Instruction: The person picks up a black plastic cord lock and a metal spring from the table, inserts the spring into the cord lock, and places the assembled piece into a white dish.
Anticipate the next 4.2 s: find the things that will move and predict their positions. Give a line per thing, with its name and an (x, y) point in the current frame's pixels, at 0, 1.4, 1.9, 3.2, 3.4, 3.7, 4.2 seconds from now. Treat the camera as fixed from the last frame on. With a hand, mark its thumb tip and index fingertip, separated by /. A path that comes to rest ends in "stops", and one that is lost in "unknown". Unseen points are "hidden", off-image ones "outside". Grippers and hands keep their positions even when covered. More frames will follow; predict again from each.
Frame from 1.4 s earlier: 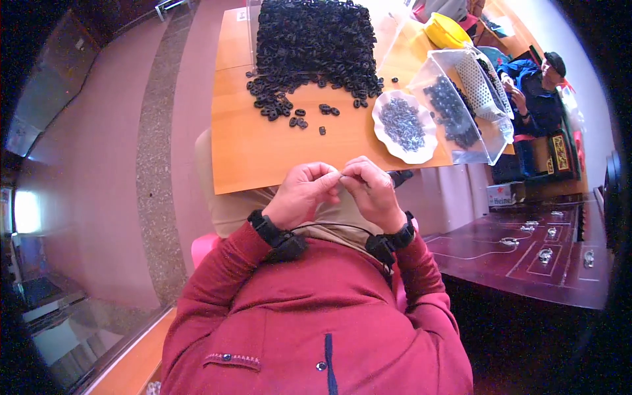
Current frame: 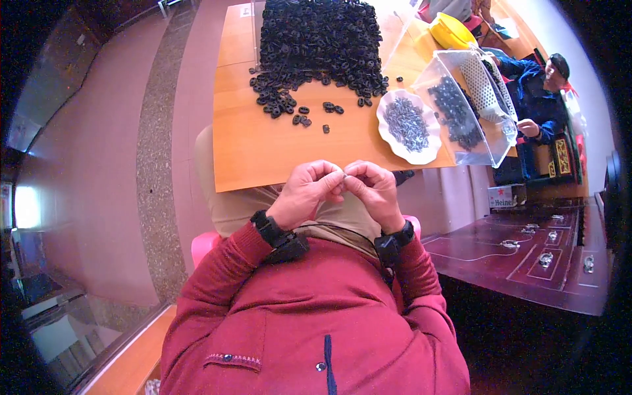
small metal spring: hidden hidden (344, 177) hidden hidden (339, 162) (339, 163)
left hand: (339, 172)/(343, 178) (340, 174)/(343, 180) (340, 175)/(343, 180) (332, 165)/(336, 170) (329, 163)/(335, 167) (324, 165)/(329, 160) (322, 168)/(325, 162)
right hand: (347, 181)/(344, 177) (349, 177)/(344, 177) (349, 180)/(345, 178) (343, 168)/(338, 166) stops

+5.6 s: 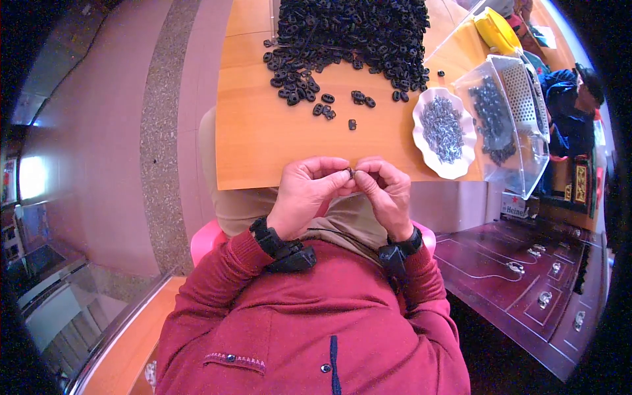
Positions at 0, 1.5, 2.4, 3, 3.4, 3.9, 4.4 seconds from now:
black oval cord lock body: (370, 102) (370, 102) (371, 107) (365, 141) (355, 161) (354, 163) (345, 163)
small black cord lock plunger: (350, 172) (351, 171) (344, 165) (340, 161) stops
right hand: (359, 176)/(356, 172) (360, 172)/(355, 170) (375, 110)/(378, 101) (373, 147)/(370, 136) (360, 169)/(357, 155) (356, 171)/(354, 158) (352, 170)/(347, 165)

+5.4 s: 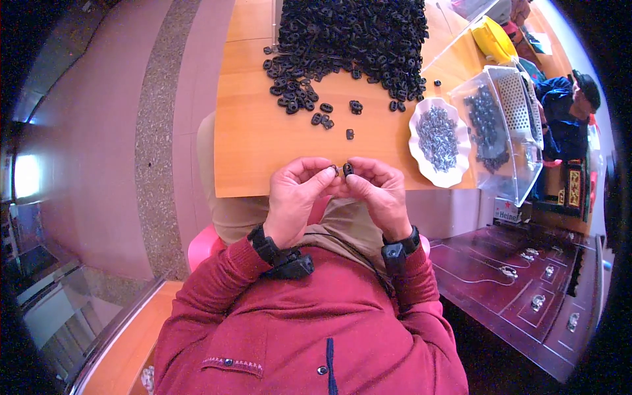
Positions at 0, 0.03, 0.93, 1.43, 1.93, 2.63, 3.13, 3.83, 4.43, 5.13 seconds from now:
black oval cord lock body: (348, 169) (349, 168) (349, 170) (346, 173) (347, 174) (352, 186) (359, 171) hidden hidden hidden
black oval cord lock body: (393, 105) (393, 105) (393, 105) (393, 105) (393, 105) (393, 105) (393, 105) (393, 105) (396, 109) (375, 140)
left hand: (328, 170)/(330, 163) (328, 169)/(330, 163) (334, 176)/(336, 169) (337, 174)/(339, 171) (336, 175)/(339, 171) (346, 186)/(346, 181) (336, 176)/(337, 171) stops
right hand: (352, 178)/(348, 163) (353, 178)/(349, 162) (354, 179)/(350, 163) (352, 182)/(347, 167) (352, 185)/(347, 167) (355, 196)/(350, 180) (358, 180)/(356, 165) (457, 132)/(460, 126) (402, 115)/(398, 106) (392, 114)/(385, 103)

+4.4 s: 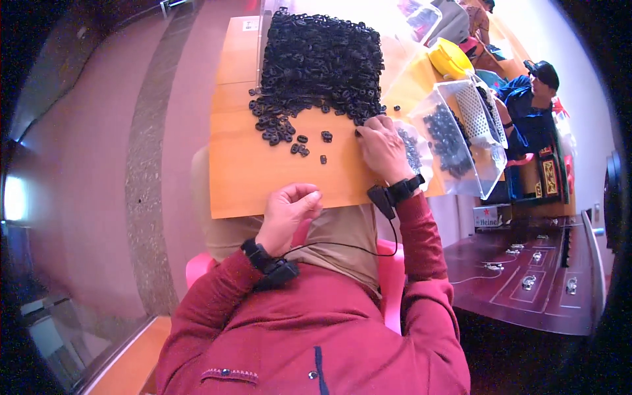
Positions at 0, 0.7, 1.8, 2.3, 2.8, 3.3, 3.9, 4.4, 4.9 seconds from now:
thin black plastic stick: hidden hidden hidden hidden hidden hidden hidden (296, 89) (307, 82)
bunch of loose black cord lock parts: (274, 121) (274, 121) (274, 121) (271, 120) (268, 121) (260, 118) (286, 118) (304, 131) (304, 131)
black oval cord lock body: (358, 132) (343, 153) stops
right hand: (366, 139)/(363, 132) (358, 139)/(351, 130) (332, 125)/(320, 110) (312, 122)/(298, 102) (300, 123)/(279, 111) (269, 127)/(258, 111) (284, 142)/(277, 132) (302, 107)/(305, 99) (314, 100)/(314, 90)

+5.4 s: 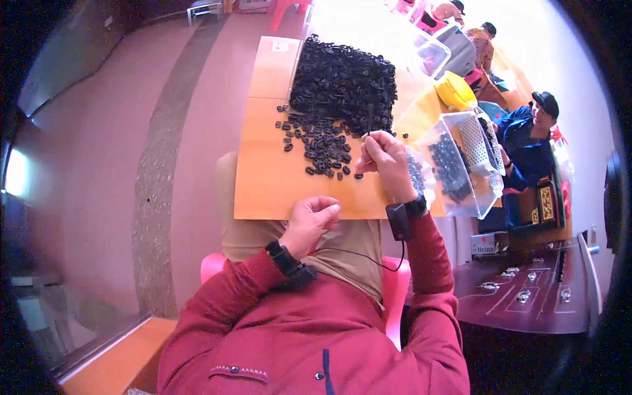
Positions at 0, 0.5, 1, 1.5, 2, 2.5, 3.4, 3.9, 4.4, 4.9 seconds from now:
thin black plastic stick: (370, 119) (421, 150) (380, 194) (486, 176) hidden hidden hidden hidden hidden hidden
bunch of loose black cord lock parts: (325, 149) (325, 149) (325, 149) (325, 149) (325, 149) (312, 138) (318, 132) (313, 138) (308, 143) (303, 149)
left hand: (336, 206)/(337, 205) (333, 206)/(334, 205) (335, 204)/(335, 202) (335, 206)/(335, 203) (333, 203)/(335, 202) (331, 203)/(332, 202) (311, 187)/(309, 181) (297, 180)/(299, 175) (303, 182)/(301, 178) (303, 183)/(303, 179)
right hand: (368, 139)/(363, 142) (422, 169)/(417, 172) (392, 210)/(389, 211) (482, 176)/(488, 174) (334, 179)/(334, 172) (321, 154)/(320, 147) (282, 151)/(280, 137) (268, 131)/(269, 119) (276, 133)/(277, 126) (299, 136)/(291, 129)

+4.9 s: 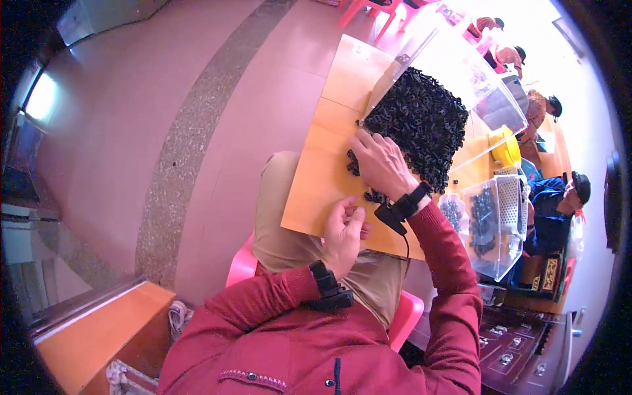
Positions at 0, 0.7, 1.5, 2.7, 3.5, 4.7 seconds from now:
bunch of loose black cord lock parts: (366, 172) (364, 173) (377, 179) (378, 162) (370, 162) (380, 157)
right hand: (365, 156)/(359, 147) (351, 131)/(341, 113) (357, 142)/(349, 130) (384, 200)/(377, 184) (360, 162)/(354, 154) (374, 193)/(367, 182)

